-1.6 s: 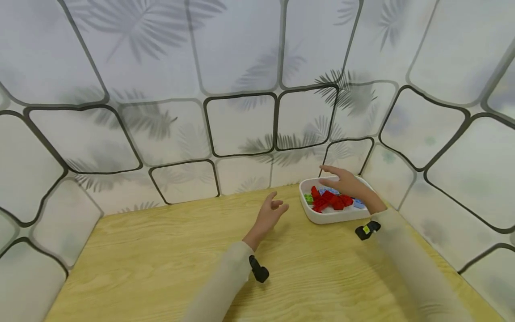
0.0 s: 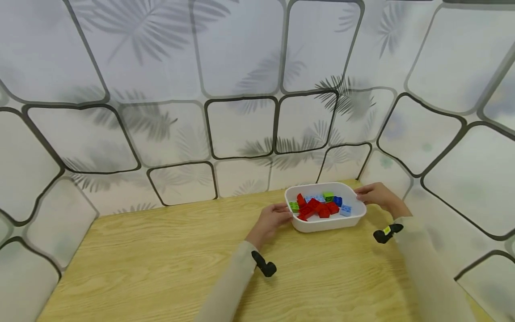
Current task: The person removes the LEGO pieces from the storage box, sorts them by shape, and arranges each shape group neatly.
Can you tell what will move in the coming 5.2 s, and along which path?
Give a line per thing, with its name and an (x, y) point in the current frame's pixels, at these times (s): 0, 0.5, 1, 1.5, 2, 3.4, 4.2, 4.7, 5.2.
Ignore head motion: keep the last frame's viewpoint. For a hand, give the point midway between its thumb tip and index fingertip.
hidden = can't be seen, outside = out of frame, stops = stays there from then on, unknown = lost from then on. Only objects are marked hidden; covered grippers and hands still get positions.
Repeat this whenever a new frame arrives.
white plastic storage box: (325, 207) (298, 209) (281, 210) (267, 211) (259, 212) stops
red LEGO brick: (314, 205) (314, 205) (314, 205) (314, 205) (314, 205) (314, 205) (249, 207) stops
left hand: (290, 209) (263, 212) (243, 214) (229, 214) (220, 217) (251, 201) (253, 208) stops
right hand: (354, 195) (329, 195) (312, 196) (299, 197) (292, 197) stops

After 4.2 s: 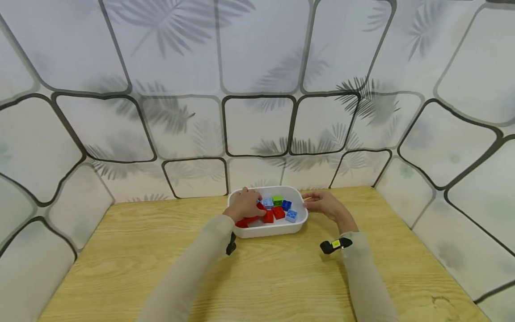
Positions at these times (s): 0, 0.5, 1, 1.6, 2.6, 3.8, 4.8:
red LEGO brick: (261, 207) (262, 206) (262, 206) (252, 196) (213, 207) (213, 211) (212, 212)
left hand: (263, 207) (263, 210) (262, 207) (253, 197) (213, 207) (211, 212) (210, 213)

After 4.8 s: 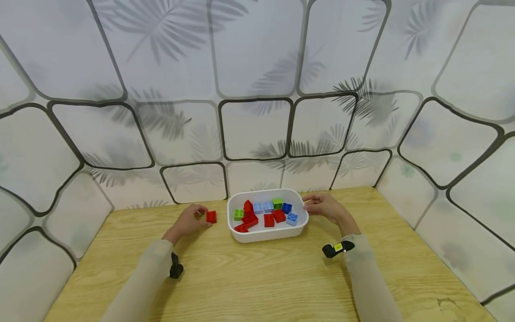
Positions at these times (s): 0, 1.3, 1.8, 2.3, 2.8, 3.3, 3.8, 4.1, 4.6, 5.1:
red LEGO brick: (269, 221) (269, 221) (269, 221) (269, 220) (269, 219) (267, 219) (263, 213) (257, 205) (236, 199) (212, 199)
left hand: (210, 218) (259, 206) (273, 213) (272, 219) (272, 221) (270, 221) (266, 216) (260, 207) (238, 201) (214, 201)

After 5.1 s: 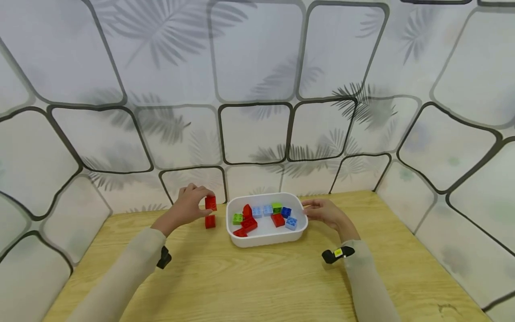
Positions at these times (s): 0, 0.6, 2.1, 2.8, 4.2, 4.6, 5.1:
red LEGO brick: (211, 203) (195, 214) (197, 223) (199, 222) hidden (199, 223) (199, 223)
left hand: (214, 205) (198, 216) (200, 224) (202, 224) (254, 204) (274, 207) (280, 216)

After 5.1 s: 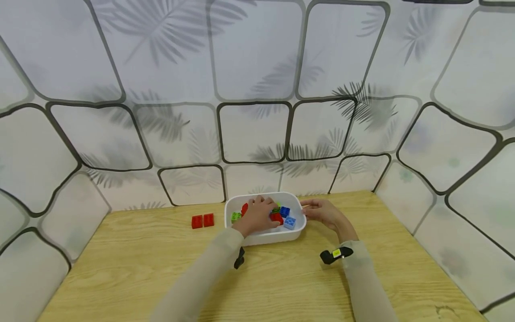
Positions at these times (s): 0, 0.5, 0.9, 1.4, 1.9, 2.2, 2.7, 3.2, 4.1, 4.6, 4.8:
red LEGO brick: (277, 218) (277, 219) (276, 219) (277, 219) (276, 212) (271, 207) (247, 201) (214, 204) (180, 214) (179, 218) (179, 219)
left hand: (279, 216) (279, 219) (278, 220) (278, 219) (278, 213) (272, 208) (249, 202) (216, 205) (183, 215) (182, 218) (182, 220)

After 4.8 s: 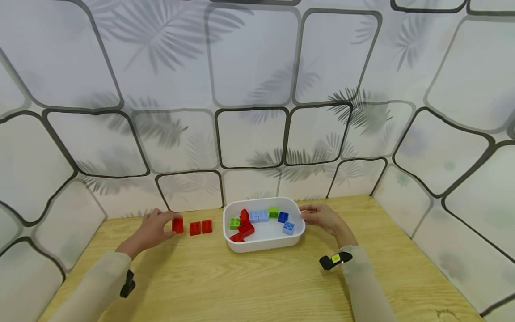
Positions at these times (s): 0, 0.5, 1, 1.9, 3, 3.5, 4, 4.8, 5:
left hand: (180, 226) (182, 229) (184, 231) (183, 229) (199, 214) (231, 217) (248, 224) (249, 228) (249, 228)

